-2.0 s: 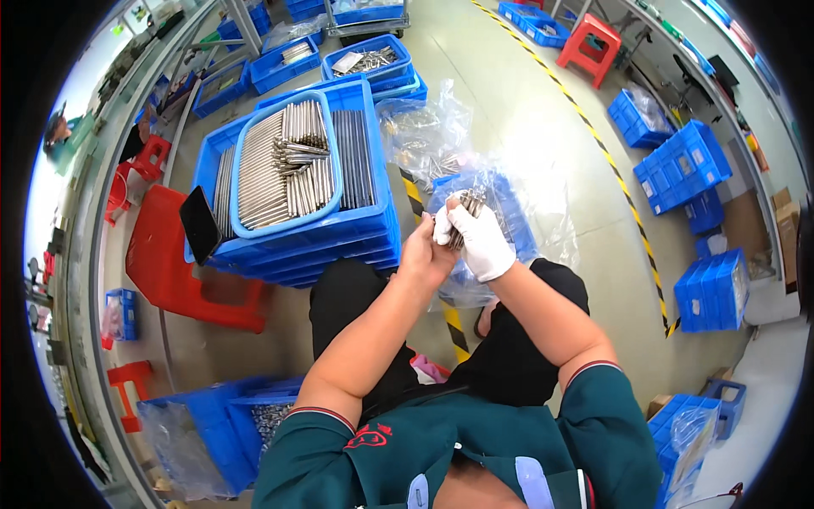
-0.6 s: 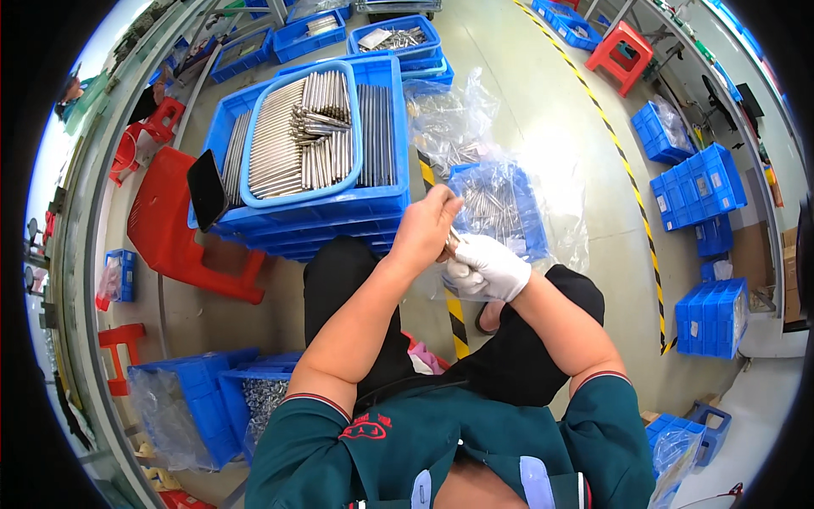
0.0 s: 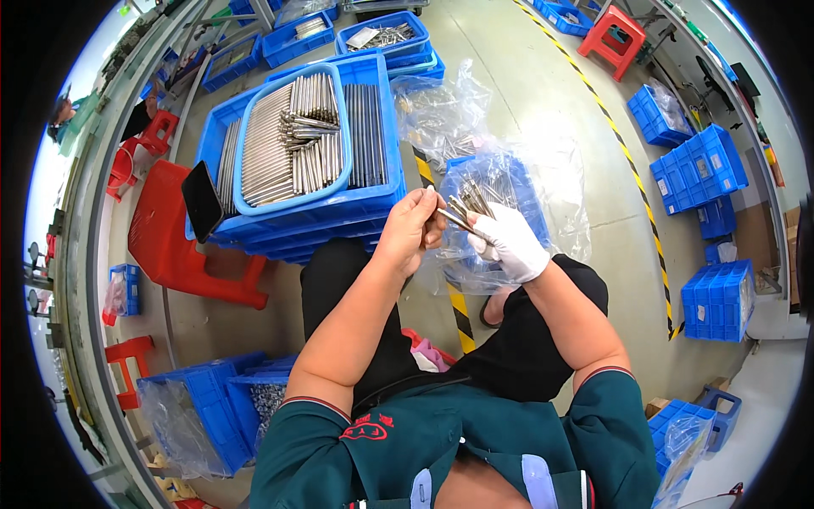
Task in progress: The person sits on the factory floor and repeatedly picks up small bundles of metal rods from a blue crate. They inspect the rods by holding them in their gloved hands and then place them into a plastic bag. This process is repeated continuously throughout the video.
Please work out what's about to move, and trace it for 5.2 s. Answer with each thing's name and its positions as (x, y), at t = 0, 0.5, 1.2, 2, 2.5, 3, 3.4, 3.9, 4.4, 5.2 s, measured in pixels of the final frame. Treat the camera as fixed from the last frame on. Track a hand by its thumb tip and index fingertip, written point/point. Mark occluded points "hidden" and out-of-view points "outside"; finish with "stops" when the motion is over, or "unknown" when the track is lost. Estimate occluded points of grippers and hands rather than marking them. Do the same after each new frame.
bundle of short metal rods: (469, 207) (472, 208) (478, 207) (470, 219) (470, 221) (466, 228) (466, 228) (462, 229) (465, 229) (458, 240)
left hand: (431, 191)/(440, 207) (434, 196)/(447, 208) (441, 205)/(446, 209) (451, 217)/(450, 221) (444, 206)/(446, 215) (450, 219)/(450, 221) (441, 205)/(442, 211) (453, 220)/(449, 224) (438, 205)/(438, 210) (445, 215)/(443, 218)
right hand: (472, 216)/(471, 228) (474, 218)/(475, 224) (478, 216)/(480, 224) (469, 228)/(475, 228) (470, 227)/(478, 235) (469, 234)/(475, 244) (468, 231)/(473, 247) (463, 230)/(467, 234) (465, 229)/(472, 239) (460, 237)/(466, 250)

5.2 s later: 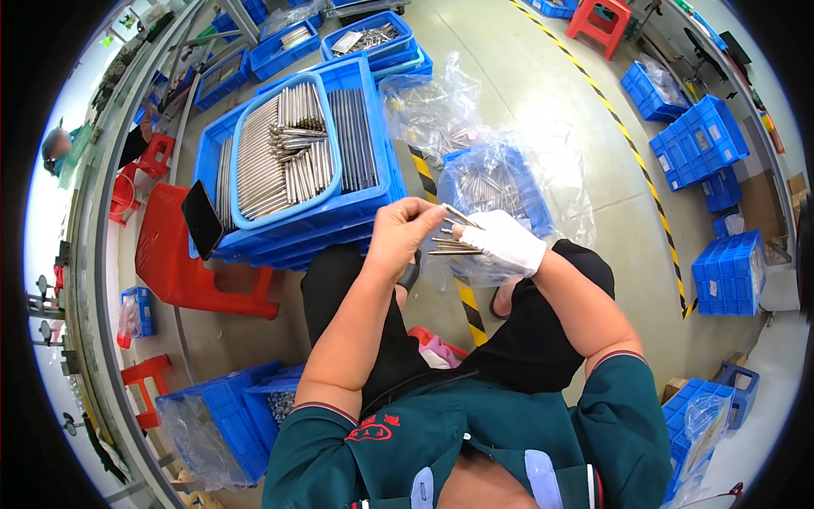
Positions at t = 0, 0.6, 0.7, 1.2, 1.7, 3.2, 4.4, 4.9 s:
bundle of short metal rods: (455, 234) (457, 248) (457, 244) (446, 198) (340, 156) (292, 94) (307, 98) (309, 97)
right hand: (456, 232)/(465, 244) (458, 245)/(468, 257) (460, 244)/(470, 255) (443, 216)/(445, 217) (350, 172)/(355, 168) (299, 95)/(315, 92) (319, 88)/(334, 86) (307, 83)/(320, 76)

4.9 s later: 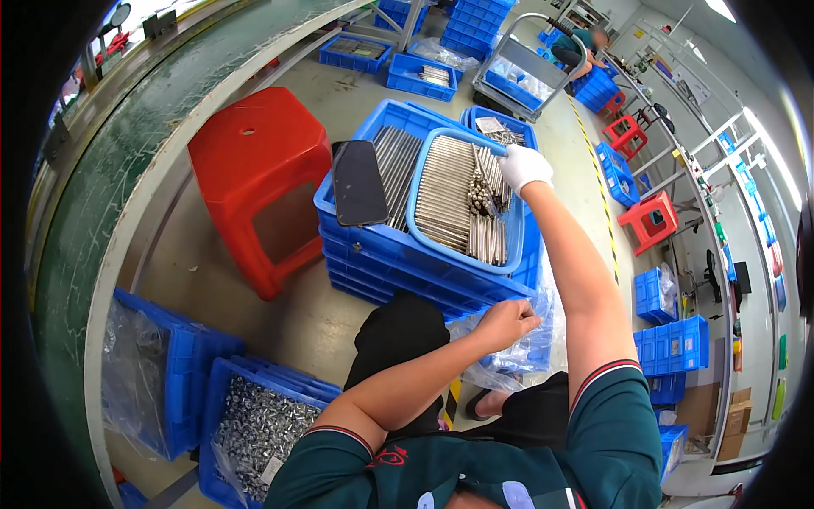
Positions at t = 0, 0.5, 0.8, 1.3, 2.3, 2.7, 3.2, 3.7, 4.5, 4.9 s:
right hand: (503, 160)/(510, 162) (489, 156)/(497, 158) (505, 162)/(506, 168) (512, 164)/(512, 163) (505, 192)/(502, 177) (502, 191)/(502, 180) (497, 195)/(503, 184) (496, 192)/(503, 182) (508, 204)/(514, 186) (503, 192)/(512, 187)

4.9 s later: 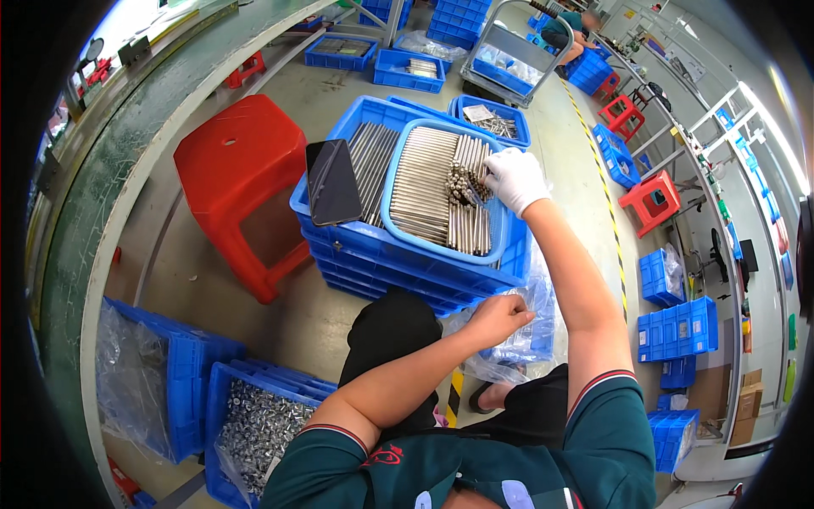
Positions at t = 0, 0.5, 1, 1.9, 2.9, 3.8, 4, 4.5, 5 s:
left hand: (533, 315)/(520, 317) (532, 317)/(521, 317) (532, 316)/(520, 316) (535, 320)/(523, 321) (531, 324)/(525, 327) (527, 338)/(520, 345) (530, 334)/(522, 341) (531, 331)/(524, 338) (534, 338)/(528, 343)
right hand: (485, 179)/(494, 173) (485, 179)/(485, 165) (502, 173)/(503, 157) (498, 175)/(495, 172) (552, 282)/(551, 281) (509, 318)/(510, 320) (507, 311)/(512, 319) (499, 312)/(505, 318) (508, 313)/(508, 314)

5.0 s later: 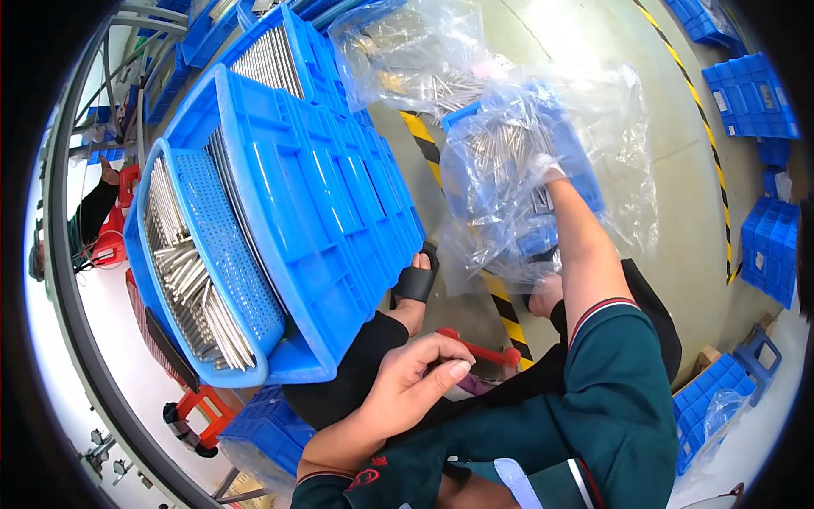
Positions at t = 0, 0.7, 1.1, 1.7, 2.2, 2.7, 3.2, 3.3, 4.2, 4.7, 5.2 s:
bundle of short metal rods: hidden hidden hidden (539, 278) (469, 344) (464, 322) (466, 328) (467, 328) (454, 335) (453, 327) (457, 342)
left hand: (466, 367)/(470, 363) (469, 378)/(470, 372) (463, 378)/(464, 370) (427, 355)/(442, 350) (412, 348)/(428, 351) (427, 335)/(431, 326) (433, 341)/(437, 329) (434, 343)/(436, 328) (410, 350)/(416, 348) (411, 344)/(422, 342) (410, 352)/(413, 344)
right hand: (520, 157)/(523, 154) (518, 199)/(519, 196) (537, 203)/(538, 201) (546, 300)/(555, 301) (481, 363)/(493, 337) (475, 346)/(493, 322) (471, 351)/(489, 331) (469, 350)/(488, 331) (469, 350)/(482, 327) (461, 345)/(479, 320) (471, 357)/(487, 333)

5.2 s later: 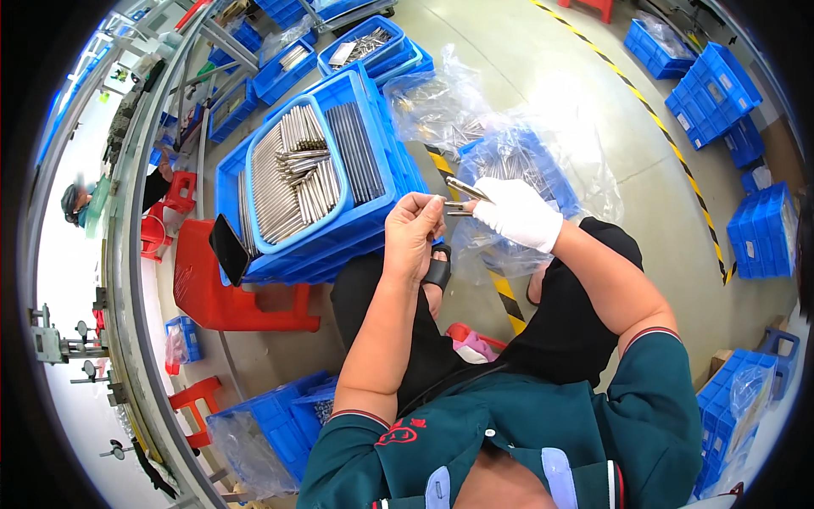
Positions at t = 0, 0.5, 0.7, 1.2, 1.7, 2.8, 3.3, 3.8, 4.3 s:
bundle of short metal rods: (464, 199) (460, 204) (467, 200) (464, 217) (465, 217) (463, 223) stops
left hand: (437, 200)/(439, 204) (445, 205)/(442, 209) (430, 199)/(431, 205) (441, 208)/(441, 212) (432, 204)/(434, 208) (438, 206)/(445, 209) (435, 205)/(440, 205) (439, 210)/(443, 210) (420, 197)/(429, 200)
right hand: (473, 207)/(483, 204) (469, 213)/(482, 209) (472, 210)/(482, 212) (468, 224)/(480, 233) (472, 224)/(479, 238) (463, 222)/(482, 232) (464, 228)/(482, 237) (462, 238)/(487, 250) (466, 234)/(481, 248)

